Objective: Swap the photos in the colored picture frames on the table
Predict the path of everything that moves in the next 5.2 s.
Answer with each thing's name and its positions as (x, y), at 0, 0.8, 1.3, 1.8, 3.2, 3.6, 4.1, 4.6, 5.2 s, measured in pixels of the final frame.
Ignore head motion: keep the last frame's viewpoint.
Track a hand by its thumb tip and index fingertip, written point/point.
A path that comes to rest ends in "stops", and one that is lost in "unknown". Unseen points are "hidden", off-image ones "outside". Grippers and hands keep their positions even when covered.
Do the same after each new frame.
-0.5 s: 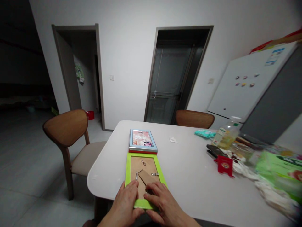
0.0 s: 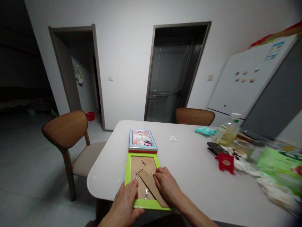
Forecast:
green picture frame: (145, 178) (145, 178) (145, 179) (144, 179) (145, 180) (144, 179) (146, 178) (172, 175) (193, 160)
brown backing board with stand: (145, 178) (145, 178) (145, 178) (144, 178) (146, 179) (145, 179) (146, 178) (168, 171) hidden
left hand: (140, 212)/(141, 188) (141, 212)/(140, 186) (140, 213)/(140, 187) (140, 215)/(140, 188) (139, 216)/(139, 186) (139, 216)/(140, 187) (143, 214)/(144, 198) (166, 204)/(162, 198) (176, 164)/(170, 163)
right hand: (155, 175)/(154, 182) (156, 173)/(154, 179) (147, 173)/(145, 176) (134, 176)/(132, 177) (142, 164)/(139, 164) (140, 157)/(142, 156) (147, 162)/(146, 163) (165, 173)/(154, 176) (209, 158)/(210, 151)

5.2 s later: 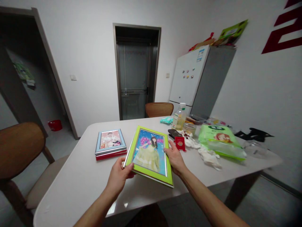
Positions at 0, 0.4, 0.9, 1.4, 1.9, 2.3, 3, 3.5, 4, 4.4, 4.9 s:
green picture frame: (150, 153) (160, 156) (156, 156) (159, 157) stops
light blue picture frame: (110, 141) (110, 141) (110, 141) (111, 141) (106, 154) (112, 181) (111, 186) stops
brown backing board with stand: hidden hidden hidden hidden hidden (109, 178) (109, 184) stops
pink portrait photo with cream paper insert: (110, 140) (110, 140) (110, 140) (111, 140) (105, 155) hidden hidden hidden hidden hidden hidden
left hand: (135, 162)/(132, 161) (152, 171)/(150, 173) (135, 160)/(133, 156) (104, 159)/(105, 151) (103, 152)/(99, 144) (91, 176)/(91, 164) (91, 198)/(92, 181) stops
right hand: (163, 147)/(165, 139) (167, 148)/(164, 146) (154, 144)/(153, 140) (121, 144)/(123, 142) (113, 148)/(111, 143) (108, 207)/(92, 194) (94, 218)/(86, 209) (109, 172)/(108, 170) (103, 166)/(104, 169) (95, 188)/(92, 189) (95, 194)/(92, 193)

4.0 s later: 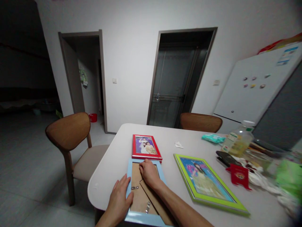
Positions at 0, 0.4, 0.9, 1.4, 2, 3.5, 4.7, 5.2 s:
right hand: (141, 166)/(140, 169) (134, 184)/(131, 184) (135, 190)/(131, 188) (137, 193)/(134, 192) (146, 198)/(141, 196) (160, 183)/(156, 186) (162, 182)/(158, 183) (160, 179)/(156, 181)

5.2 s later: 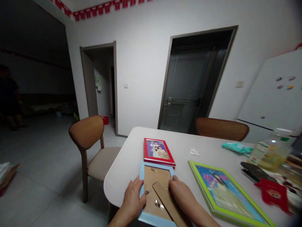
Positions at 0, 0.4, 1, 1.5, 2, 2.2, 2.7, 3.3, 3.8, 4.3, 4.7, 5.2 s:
light blue picture frame: (158, 192) (161, 187) (162, 197) (162, 196) (163, 195) (163, 197) (165, 194) (167, 195) (169, 195) (176, 193) (174, 188) (174, 199)
brown backing board with stand: (158, 191) (158, 188) (163, 194) (163, 195) (165, 195) (165, 197) (166, 192) (168, 193) (140, 177) (131, 185) (131, 182) (131, 182)
pink portrait photo with cream paper insert: hidden hidden hidden hidden hidden hidden hidden hidden (169, 194) (176, 191) (168, 178) (142, 186)
left hand: (145, 195)/(146, 182) (145, 200)/(146, 184) (144, 196)/(145, 183) (144, 195)/(145, 182) (144, 196)/(145, 184) (146, 201)/(147, 187) (148, 196)/(147, 182) (152, 192)/(148, 181) (131, 172)/(131, 174) (124, 177)/(123, 167) (176, 202)/(178, 181) (129, 190)/(129, 181)

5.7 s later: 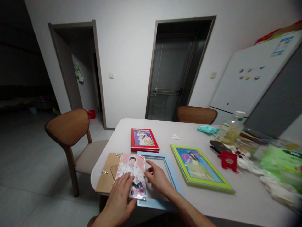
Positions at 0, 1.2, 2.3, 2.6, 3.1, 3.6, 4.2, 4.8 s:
pink portrait photo with cream paper insert: (132, 176) (159, 176) (155, 173) (155, 174) (156, 174) (155, 176) (155, 175) (156, 178)
left hand: (131, 197)/(134, 178) (149, 210)/(152, 188) (146, 208)/(157, 188) (144, 208)/(148, 179) (143, 210)/(149, 187) (149, 211)/(152, 200) (145, 211)/(153, 201) (146, 215)/(153, 202)
right hand: (148, 173)/(146, 161) (164, 163)/(161, 160) (163, 162)/(162, 157) (164, 162)/(165, 155) (165, 162)/(161, 157) (159, 163)/(158, 160) (153, 161)/(153, 158) (154, 158)/(154, 156)

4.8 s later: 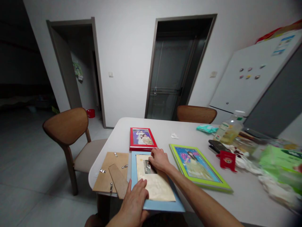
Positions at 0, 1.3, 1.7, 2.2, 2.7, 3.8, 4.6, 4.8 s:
light blue picture frame: (153, 179) (154, 180) (153, 179) (151, 175) (151, 175) (151, 175) (151, 175) (148, 175)
brown backing board with stand: (113, 172) (113, 172) (113, 172) (113, 172) (113, 172) (115, 167) (148, 173) (148, 174)
left hand: (143, 214)/(150, 201) (142, 211)/(151, 185) (143, 211)/(151, 186) (141, 207)/(150, 183) (136, 204)/(148, 190) (107, 188)/(108, 173) (145, 201)/(145, 184) (146, 210)/(144, 187)
right hand: (152, 157)/(152, 155) (160, 158)/(158, 152) (158, 156)/(157, 149) (156, 176)/(154, 169) (158, 188)/(154, 183) (121, 186)/(119, 172) (161, 192)/(154, 182) (160, 192)/(153, 182)

